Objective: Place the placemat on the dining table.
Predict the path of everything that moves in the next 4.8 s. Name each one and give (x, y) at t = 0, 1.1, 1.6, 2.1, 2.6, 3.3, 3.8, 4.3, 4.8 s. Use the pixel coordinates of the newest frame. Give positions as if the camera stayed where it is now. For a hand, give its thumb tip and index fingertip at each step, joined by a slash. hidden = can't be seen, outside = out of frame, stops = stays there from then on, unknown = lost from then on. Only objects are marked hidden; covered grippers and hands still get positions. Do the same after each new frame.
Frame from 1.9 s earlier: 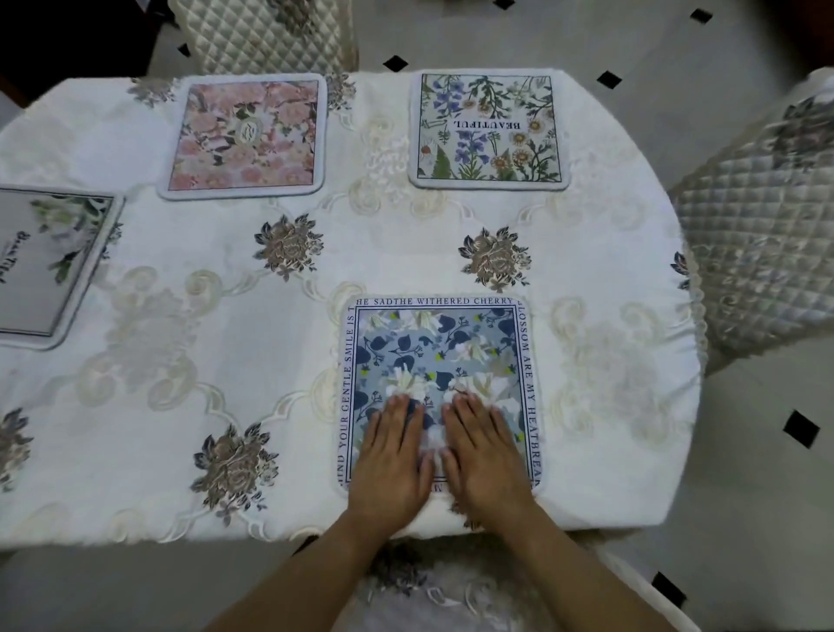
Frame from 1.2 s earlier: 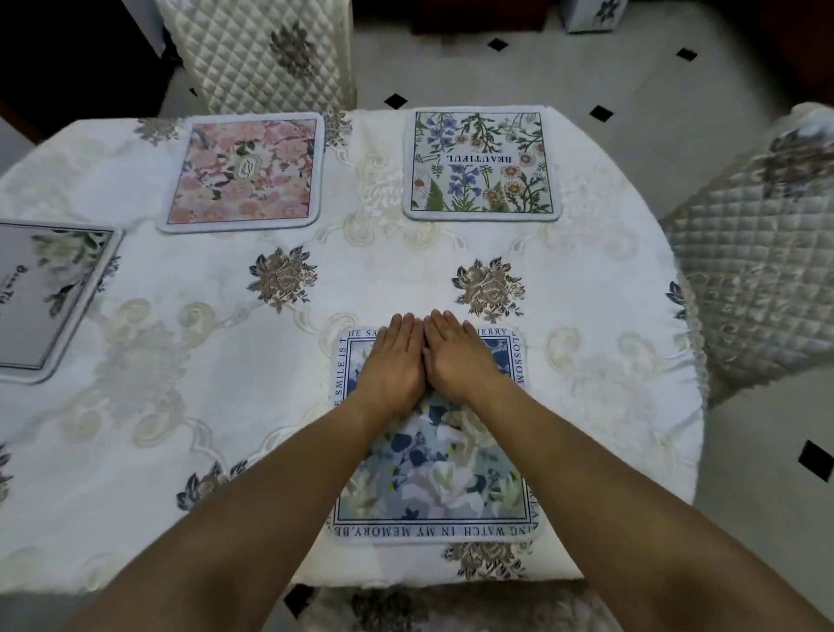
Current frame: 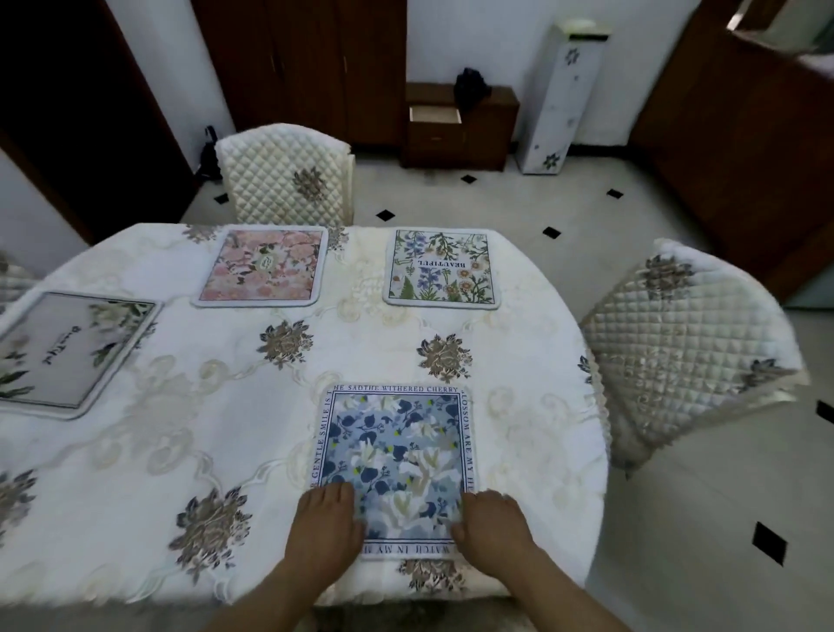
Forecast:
left hand: (359, 536)/(343, 518) (649, 484)/(646, 460) outside outside (810, 243)/(804, 236) (744, 193)/(732, 193) (650, 160)/(640, 158) (580, 137)/(565, 141) (520, 177)/(509, 186)
right hand: (454, 519)/(471, 495) (831, 475)/(828, 461) outside outside outside (767, 164)/(765, 162) (674, 118)/(668, 120) (573, 111)/(569, 110) (500, 144)/(494, 145)

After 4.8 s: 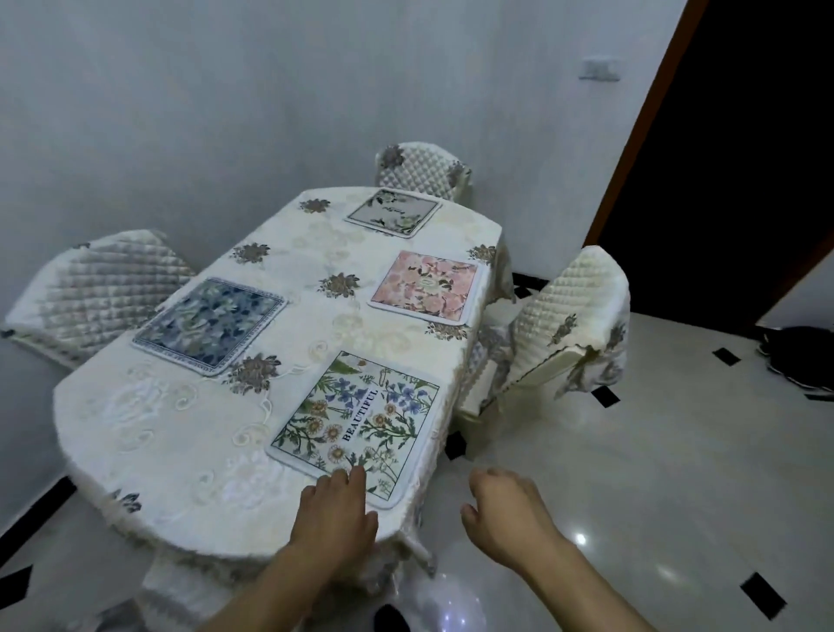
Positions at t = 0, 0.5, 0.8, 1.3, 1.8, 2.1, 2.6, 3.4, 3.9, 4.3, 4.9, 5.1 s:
white wildflower placemat with BEAUTIFUL text: (360, 421) (360, 421) (369, 417) (330, 438) outside outside outside (64, 564) (197, 462) (217, 458) stops
left hand: (375, 507)/(363, 473) (362, 456)/(337, 449) (349, 448)/(344, 479) (312, 484)/(311, 490) outside outside outside outside (116, 456)/(111, 457) (140, 454)/(135, 451) (184, 467)/(197, 437) (175, 470)/(190, 440)
right hand: (469, 499)/(478, 495) (423, 380)/(428, 374) (418, 376)/(424, 365) (375, 385)/(382, 387) (176, 619)/(192, 625) outside outside outside (243, 502)/(239, 522) (252, 504)/(254, 522) (176, 480)/(205, 455) (191, 492)/(223, 463)

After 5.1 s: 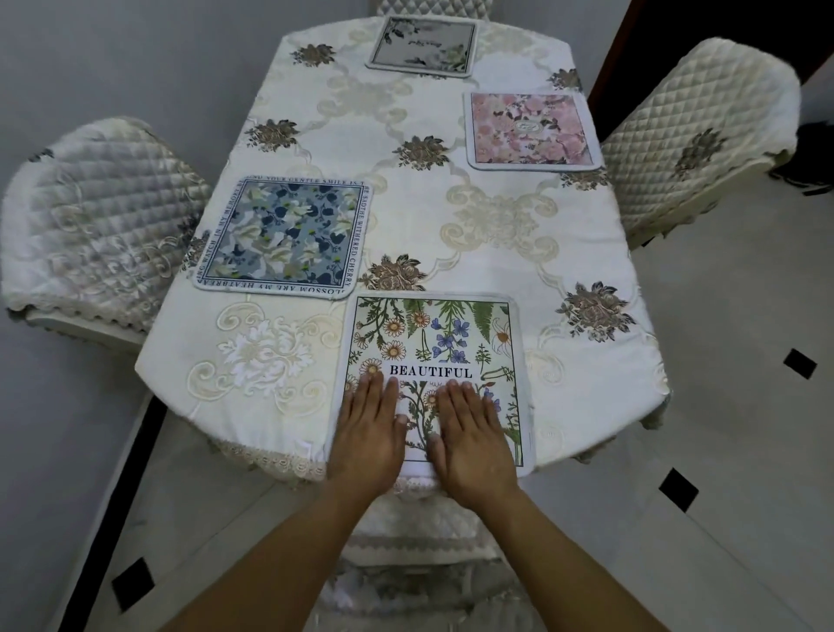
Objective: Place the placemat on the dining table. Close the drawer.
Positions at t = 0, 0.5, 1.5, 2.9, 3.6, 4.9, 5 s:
left hand: (399, 414)/(390, 377) (416, 319)/(405, 287) (371, 449)/(343, 404) outside unknown
right hand: (436, 431)/(447, 389) (427, 317)/(432, 292) (508, 443)/(512, 406) unknown

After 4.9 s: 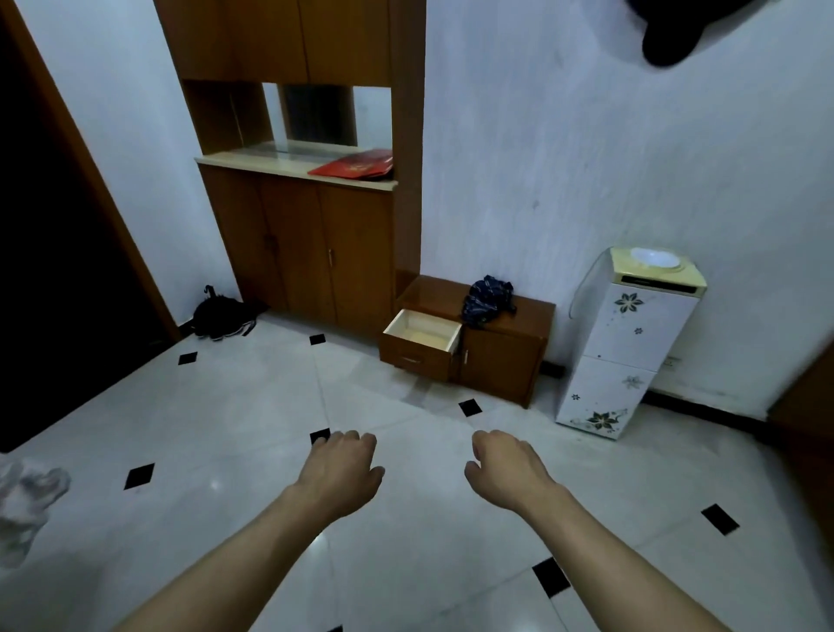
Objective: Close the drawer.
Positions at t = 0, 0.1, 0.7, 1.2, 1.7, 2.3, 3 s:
left hand: (381, 462)/(365, 453) (379, 425)/(365, 417) (394, 308)/(387, 307) (392, 279)/(388, 280) (401, 304)/(399, 306) (399, 338)/(400, 338) (414, 318)/(413, 322)
right hand: (476, 456)/(484, 457) (464, 425)/(473, 426) (442, 309)/(446, 311) (423, 290)/(426, 292) (424, 309)/(427, 313) (422, 346)/(424, 352) (434, 323)/(436, 331)

